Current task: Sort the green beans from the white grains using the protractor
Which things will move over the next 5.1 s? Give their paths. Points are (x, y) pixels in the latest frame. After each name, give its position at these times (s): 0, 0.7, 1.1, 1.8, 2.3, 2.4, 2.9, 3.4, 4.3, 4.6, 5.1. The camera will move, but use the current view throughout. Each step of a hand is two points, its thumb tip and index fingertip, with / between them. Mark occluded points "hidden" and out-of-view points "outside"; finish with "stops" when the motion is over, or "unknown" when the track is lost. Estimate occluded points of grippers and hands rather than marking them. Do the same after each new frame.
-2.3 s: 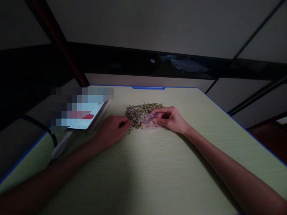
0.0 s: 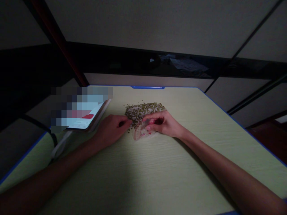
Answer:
clear pink plastic protractor: (143, 130) (147, 152) (165, 174) (174, 119) (173, 131) (174, 136) (184, 160) (175, 147) (172, 188) (185, 193) (198, 189)
small batch of white grains: hidden hidden hidden (180, 176) (180, 176) (180, 176) (180, 181) (185, 179) (186, 177) (189, 179) (197, 183)
right hand: (145, 129)/(140, 124) (149, 150)/(141, 145) (166, 168)/(156, 166) (176, 120)/(173, 115) (176, 133)/(171, 125) (177, 138)/(172, 131) (187, 160)/(180, 150) (179, 147)/(172, 140) (175, 191)/(159, 182) (188, 200)/(171, 191) (198, 187)/(185, 184)

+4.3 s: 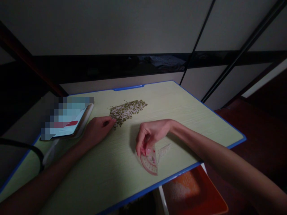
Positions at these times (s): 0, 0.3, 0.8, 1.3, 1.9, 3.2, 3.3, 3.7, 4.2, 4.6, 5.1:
clear pink plastic protractor: (149, 160) (158, 160) (168, 156) (162, 127) (172, 144) (170, 155) (171, 154) (176, 154) (176, 144) (181, 149) (183, 153)
small batch of white grains: (162, 152) (164, 152) (171, 154) (174, 151) (176, 156) (181, 161) (181, 162) (184, 161) (187, 164) (187, 165) (186, 166)
right hand: (150, 161)/(140, 159) (160, 163)/(149, 162) (169, 155)/(160, 156) (163, 127)/(160, 121) (173, 142)/(168, 135) (172, 152)/(162, 149) (172, 152)/(163, 150) (175, 149)/(168, 148) (178, 142)/(169, 138) (183, 148)/(176, 142) (185, 151)/(179, 144)

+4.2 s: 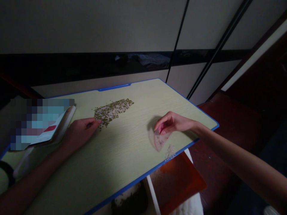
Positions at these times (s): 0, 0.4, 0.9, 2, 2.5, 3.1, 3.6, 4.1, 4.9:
clear pink plastic protractor: (160, 139) (165, 142) (167, 146) (169, 146) (170, 146) (170, 147) (170, 141) (172, 145) (172, 129)
right hand: (162, 137)/(154, 133) (166, 141)/(161, 136) (169, 144)/(164, 138) (170, 144)/(165, 140) (170, 145)/(166, 140) (171, 146)/(165, 139) (172, 141)/(167, 134) (173, 146)/(167, 139) (175, 129)/(170, 121)

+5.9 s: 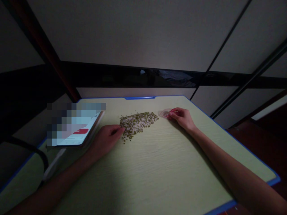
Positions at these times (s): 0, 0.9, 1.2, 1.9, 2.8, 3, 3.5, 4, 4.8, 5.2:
clear pink plastic protractor: (167, 114) (165, 117) (161, 119) (149, 128) (158, 121) (165, 120) (165, 127) (165, 128) (161, 129) (162, 131)
small batch of green beans: hidden hidden hidden (148, 132) (147, 140) stops
left hand: (125, 129)/(116, 138) (120, 123)/(114, 135) (120, 124)/(114, 135) (121, 124)/(114, 136) stops
right hand: (168, 114)/(170, 114) (165, 117)/(168, 117) (162, 119)/(165, 119) (153, 127)/(151, 128) (163, 121)/(164, 120) (169, 119)/(169, 115) (169, 128)/(167, 124) (169, 129)/(167, 124) (166, 130)/(164, 126) (165, 132)/(164, 128)

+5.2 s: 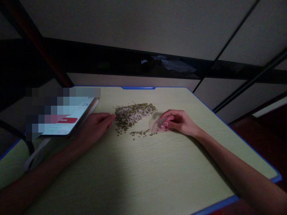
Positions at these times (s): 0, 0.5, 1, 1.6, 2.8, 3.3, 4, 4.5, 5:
clear pink plastic protractor: (159, 124) (157, 126) (159, 129) (158, 125) (153, 120) (154, 124) (156, 123) (156, 125) (156, 128)
right hand: (163, 125)/(162, 120) (162, 127)/(160, 122) (163, 130)/(161, 125) (163, 127)/(161, 121) (156, 122)/(154, 116) (160, 124)/(158, 119) (161, 123)/(159, 119) (160, 125)/(158, 121) (160, 128)/(158, 124)

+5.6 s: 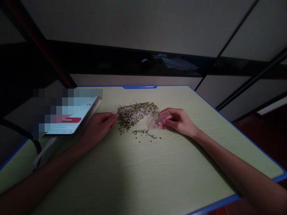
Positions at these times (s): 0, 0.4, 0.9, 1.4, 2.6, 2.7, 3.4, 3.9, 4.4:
clear pink plastic protractor: (156, 122) (157, 124) (155, 123) (154, 125) (152, 125) stops
right hand: (161, 123)/(159, 118) (161, 124)/(159, 121) (160, 124)/(157, 120) (160, 126)/(156, 122) (157, 125)/(154, 121) (157, 124)/(154, 119) (156, 124)/(153, 119) stops

